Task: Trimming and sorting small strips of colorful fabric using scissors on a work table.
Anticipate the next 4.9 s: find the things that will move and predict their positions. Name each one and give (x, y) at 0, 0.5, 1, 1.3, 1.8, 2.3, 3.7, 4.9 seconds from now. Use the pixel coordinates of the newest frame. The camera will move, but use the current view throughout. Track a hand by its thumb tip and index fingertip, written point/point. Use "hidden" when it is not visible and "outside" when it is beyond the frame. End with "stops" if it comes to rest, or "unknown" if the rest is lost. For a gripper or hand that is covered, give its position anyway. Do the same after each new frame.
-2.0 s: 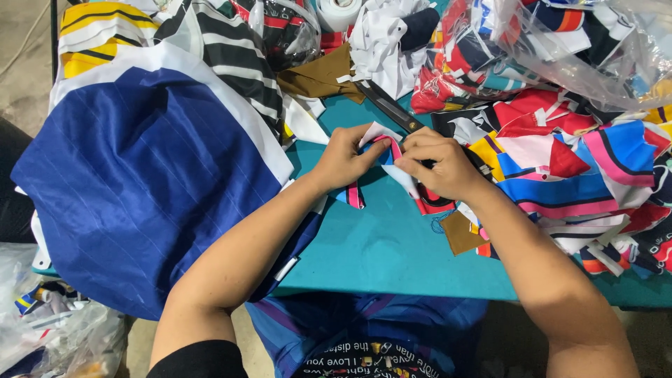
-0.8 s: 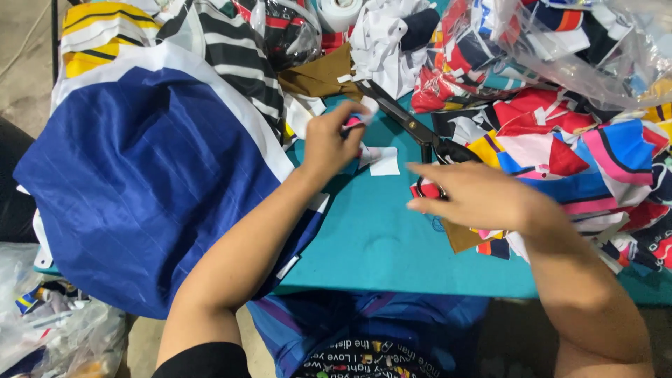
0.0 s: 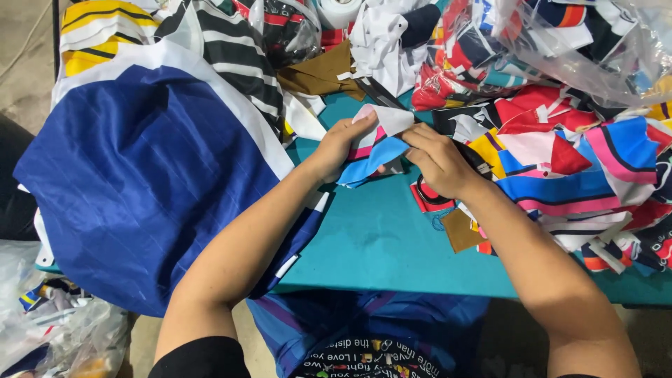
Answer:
blue, pink and white striped fabric strip: (373, 149) (374, 155) (373, 162) (373, 162) (374, 164) (373, 168) (372, 163) (378, 167)
left hand: (389, 111)/(378, 144) (384, 116)/(384, 145) (384, 122)/(384, 147) (388, 124)/(386, 151) (391, 122)/(385, 147) (397, 125)/(389, 153) (370, 105)/(373, 121) (383, 145)/(386, 145)
right hand: (405, 147)/(388, 142) (414, 143)/(393, 150) (399, 145)/(391, 151) (405, 151)/(386, 158) (405, 153)/(422, 166) (441, 153)/(440, 109) (403, 149)/(396, 157) (397, 160)/(397, 168)

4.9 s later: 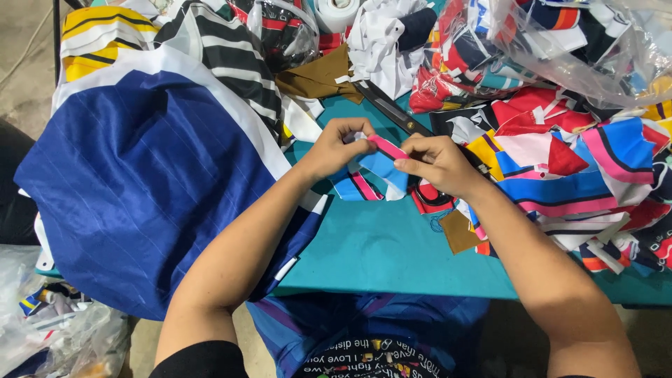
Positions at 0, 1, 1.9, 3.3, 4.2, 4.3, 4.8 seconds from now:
blue, pink and white striped fabric strip: (376, 167) (380, 171) (380, 161) (369, 135) (381, 165) (382, 163) (380, 173)
left hand: (381, 146)/(384, 145) (385, 153)/(388, 158) (379, 143)/(370, 155) (363, 110)/(362, 120) (392, 144)/(379, 167) (392, 151)/(383, 164) (379, 143)/(401, 134)
right hand: (394, 161)/(395, 168) (393, 166)/(394, 167) (399, 154)/(400, 164) (408, 137)/(404, 143) (401, 152)/(394, 145) (406, 142)/(402, 136) (396, 192)/(390, 187)

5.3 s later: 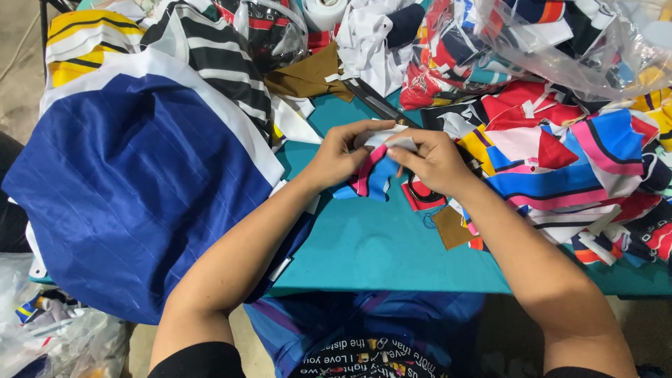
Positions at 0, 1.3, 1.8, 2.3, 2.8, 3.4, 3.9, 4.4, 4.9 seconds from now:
blue, pink and white striped fabric strip: (374, 168) (379, 158) (383, 164) (386, 166) (386, 168) (385, 152) (383, 120) (369, 131) (385, 130)
left hand: (369, 148)/(393, 123) (381, 139)/(367, 99) (381, 146)/(379, 133) (379, 135)/(383, 135) (378, 138)/(381, 135) (383, 111)/(378, 117) (388, 44)/(374, 66) (241, 40)/(247, 58) (233, 57)/(237, 76)
right hand: (390, 155)/(384, 150) (388, 138)/(389, 135) (391, 135)/(397, 129) (391, 141)/(391, 128) (391, 144)/(390, 138) (388, 145)/(399, 120) (404, 133)/(403, 133) (439, 181)/(452, 200) (509, 183)/(510, 183)

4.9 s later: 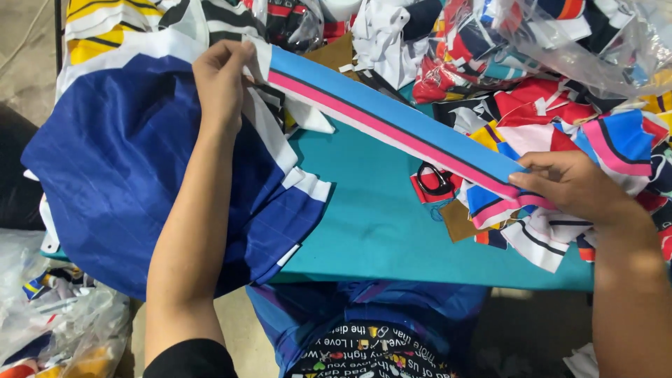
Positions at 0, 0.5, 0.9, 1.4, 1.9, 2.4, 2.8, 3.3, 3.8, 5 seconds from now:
blue, pink and white striped fabric strip: (394, 122) (416, 111) (434, 118) (441, 141) (445, 140) (450, 143) (446, 142) (413, 146) (353, 154) (340, 149)
left hand: (246, 43)/(250, 63) (256, 42)/(262, 54) (288, 84)/(292, 87) (309, 115)/(304, 123) (311, 133)/(297, 134) (309, 140)/(309, 127) (311, 142)/(314, 129) (313, 140)/(317, 127) stops
right hand: (513, 179)/(514, 179) (552, 148)/(568, 131) (579, 133)/(588, 125) (564, 140)/(572, 133) (574, 130)/(587, 127) (584, 125)/(593, 122) (573, 114)/(581, 112) (464, 118)/(464, 109) (332, 136)/(327, 125) (339, 139)/(337, 124)

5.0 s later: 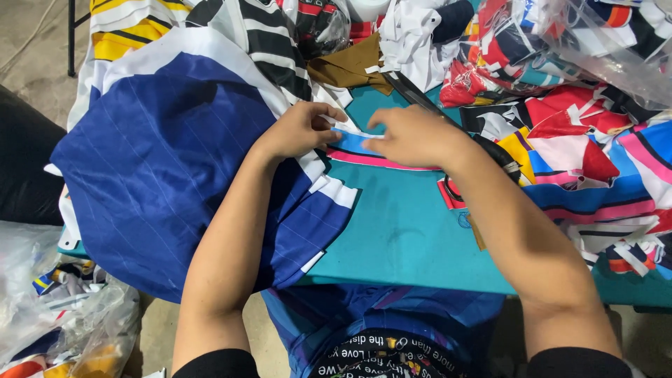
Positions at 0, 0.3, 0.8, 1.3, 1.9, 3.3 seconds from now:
blue, pink and white striped fabric strip: (370, 150) (382, 148) (378, 147) (386, 142) (389, 152) (388, 156)
left hand: (343, 137)/(346, 122) (343, 137)/(346, 119) (352, 136)/(359, 110) (357, 123)/(366, 98) (372, 135)/(373, 123) (362, 125)/(365, 129)
right hand: (372, 140)/(368, 125) (405, 127)/(373, 124) (350, 149)/(344, 121) (379, 126)/(376, 126) (376, 131)/(386, 147) (379, 128)/(386, 143)

